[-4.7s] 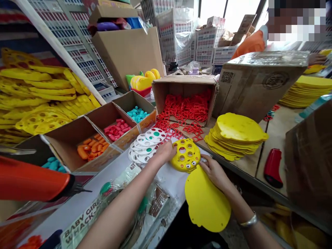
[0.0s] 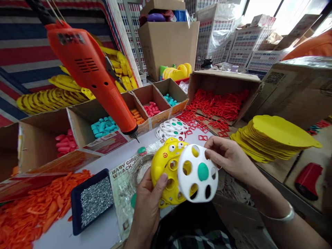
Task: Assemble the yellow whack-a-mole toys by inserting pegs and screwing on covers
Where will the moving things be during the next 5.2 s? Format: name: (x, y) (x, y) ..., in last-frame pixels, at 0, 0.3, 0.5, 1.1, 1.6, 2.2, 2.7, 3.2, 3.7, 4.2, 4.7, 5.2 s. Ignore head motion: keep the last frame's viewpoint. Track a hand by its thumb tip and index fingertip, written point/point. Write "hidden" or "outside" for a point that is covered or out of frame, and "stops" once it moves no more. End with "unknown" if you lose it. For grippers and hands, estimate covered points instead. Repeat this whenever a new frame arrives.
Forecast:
yellow whack-a-mole toy shell: (170, 172) (169, 169) (173, 171) (179, 176) (182, 171) (179, 155) (172, 160) (181, 172) (166, 169) (174, 175) (176, 176) (170, 167)
white holed faceplate with green button: (198, 173) (191, 169) (203, 180) (197, 193) (183, 173) (185, 158) (175, 165) (186, 185) (178, 178) (181, 186) (180, 188) (170, 172)
left hand: (169, 173)/(163, 160) (170, 171)/(164, 160) (170, 171)/(168, 163) (173, 181)/(172, 168) (167, 168)/(166, 162) (172, 162)/(162, 155) (157, 161)/(151, 150) (168, 178)/(153, 158) (164, 181)/(148, 173) (164, 181)/(153, 164) (168, 168)/(153, 160) (156, 155)/(148, 154)
right hand: (204, 154)/(208, 156) (202, 156)/(206, 160) (206, 155)/(207, 160) (195, 168)/(201, 170) (221, 158)/(226, 135) (182, 179)/(184, 160) (199, 161)/(196, 147) (204, 162)/(188, 138) (189, 155)/(191, 155) (192, 162)/(188, 147) (193, 169)/(189, 150) (196, 167)/(186, 143)

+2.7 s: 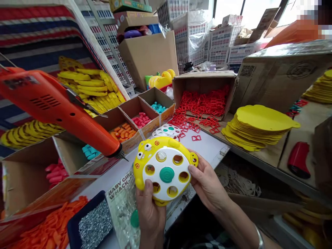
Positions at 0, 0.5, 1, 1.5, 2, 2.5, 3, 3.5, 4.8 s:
yellow whack-a-mole toy shell: (163, 169) (171, 181) (157, 181) (166, 185) (168, 186) (162, 178) (161, 172) (166, 185) (147, 189)
white holed faceplate with green button: (167, 174) (178, 193) (170, 187) (174, 195) (173, 198) (163, 183) (164, 177) hidden hidden
left hand: (149, 174)/(143, 163) (160, 190)/(146, 171) (156, 194)/(141, 188) (157, 193)/(146, 178) (159, 180)/(146, 173) (147, 168)/(141, 167) (141, 167)/(139, 166) (147, 188)/(147, 173) (122, 200)/(129, 185)
right hand: (187, 166)/(185, 151) (189, 168)/(174, 145) (178, 161)/(179, 162) (181, 169)/(177, 154) (183, 176)/(177, 156) (185, 174)/(175, 150) (184, 172)/(176, 157) (179, 222)/(163, 199) (166, 173)/(159, 165)

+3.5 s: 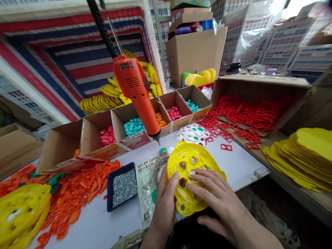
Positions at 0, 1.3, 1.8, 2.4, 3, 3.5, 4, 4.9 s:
yellow whack-a-mole toy shell: (193, 176) (170, 174) (147, 235) outside outside outside outside outside
left hand: (177, 172)/(175, 160) (148, 173)/(155, 164) (132, 199)/(139, 192) outside outside outside outside outside
right hand: (199, 214)/(189, 187) (190, 167)/(183, 157) (179, 189)/(170, 173) outside (74, 227)/(73, 233) outside (103, 199)/(104, 203) (84, 223)/(91, 215)

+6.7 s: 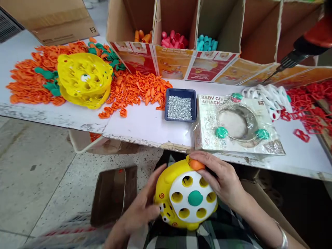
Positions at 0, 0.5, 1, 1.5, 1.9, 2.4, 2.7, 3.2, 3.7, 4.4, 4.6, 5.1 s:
yellow whack-a-mole toy shell: (187, 195) (190, 193) (191, 195) (191, 197) (191, 197) (189, 197) (186, 201) (196, 200) (197, 199) (190, 199) (189, 201) (194, 201)
white holed faceplate with green button: (194, 198) (199, 197) (201, 198) (200, 200) (199, 201) (198, 201) (194, 203) (203, 211) (203, 205) (200, 200) (199, 202) (201, 208)
small orange oval piece: (197, 165) (202, 163) (197, 164) (198, 165) (198, 165) (197, 165) (190, 167) (194, 183) (195, 171) (195, 167) (194, 167) (192, 173)
left hand: (159, 209)/(167, 166) (191, 176)/(188, 158) (197, 178)/(194, 161) (198, 180)/(194, 161) (198, 182)/(195, 164) (198, 182)/(195, 166) (193, 171)/(187, 172) (194, 188)/(188, 183) (196, 175)/(191, 173) (195, 181)/(192, 167) (193, 181)/(190, 167) (193, 177)/(187, 175)
right hand: (198, 170)/(190, 158) (204, 168)/(195, 155) (199, 167)/(190, 158) (199, 168)/(192, 159) (200, 168)/(192, 160) (198, 169)/(191, 161) (191, 172)/(181, 164) (199, 185)/(191, 174) (202, 176)/(191, 163) (199, 168)/(191, 167) (196, 171)/(188, 166) (196, 176)/(190, 164)

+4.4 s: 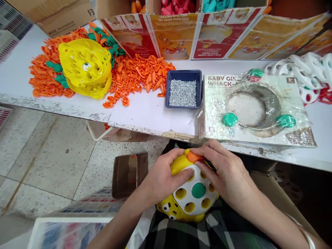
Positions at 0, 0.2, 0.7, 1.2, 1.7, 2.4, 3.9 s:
yellow whack-a-mole toy shell: (187, 188) (186, 189) (188, 191) (162, 168) (128, 186) (152, 150) (159, 142)
white holed faceplate with green button: (197, 190) (197, 191) (194, 199) (174, 171) (126, 203) (150, 153) (155, 143)
small orange oval piece: (195, 157) (193, 157) (189, 163) (189, 122) (168, 153) (149, 180) (152, 169)
left hand: (193, 171)/(192, 156) (192, 171)/(190, 156) (189, 167)/(184, 165) (115, 151)/(138, 122) (102, 189)/(118, 154) (117, 109)/(117, 103) (124, 106)/(126, 104)
right hand: (198, 159)/(191, 157) (195, 161)/(188, 156) (192, 167)/(187, 153) (191, 128)/(184, 123) (160, 159)/(152, 129) (167, 132)/(169, 127) (173, 125)/(174, 120)

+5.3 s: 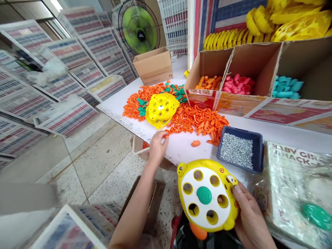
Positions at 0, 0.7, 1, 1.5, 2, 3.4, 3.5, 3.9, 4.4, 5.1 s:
small orange oval piece: hidden (178, 143) (177, 140) (179, 140) (178, 140) (189, 139) (191, 139) (194, 141) stops
small orange oval piece: hidden hidden (169, 131) (169, 131) (169, 131) (169, 131) (169, 131) (169, 131) (164, 132) (177, 143)
left hand: (172, 137)/(173, 134) (181, 141)/(182, 141) (176, 139)/(178, 136) (173, 141)/(178, 138) (181, 143)/(181, 139) (190, 142)/(192, 138) (191, 142)/(193, 138) (184, 143)/(187, 136) (167, 133)/(167, 128) (178, 144)/(178, 138)

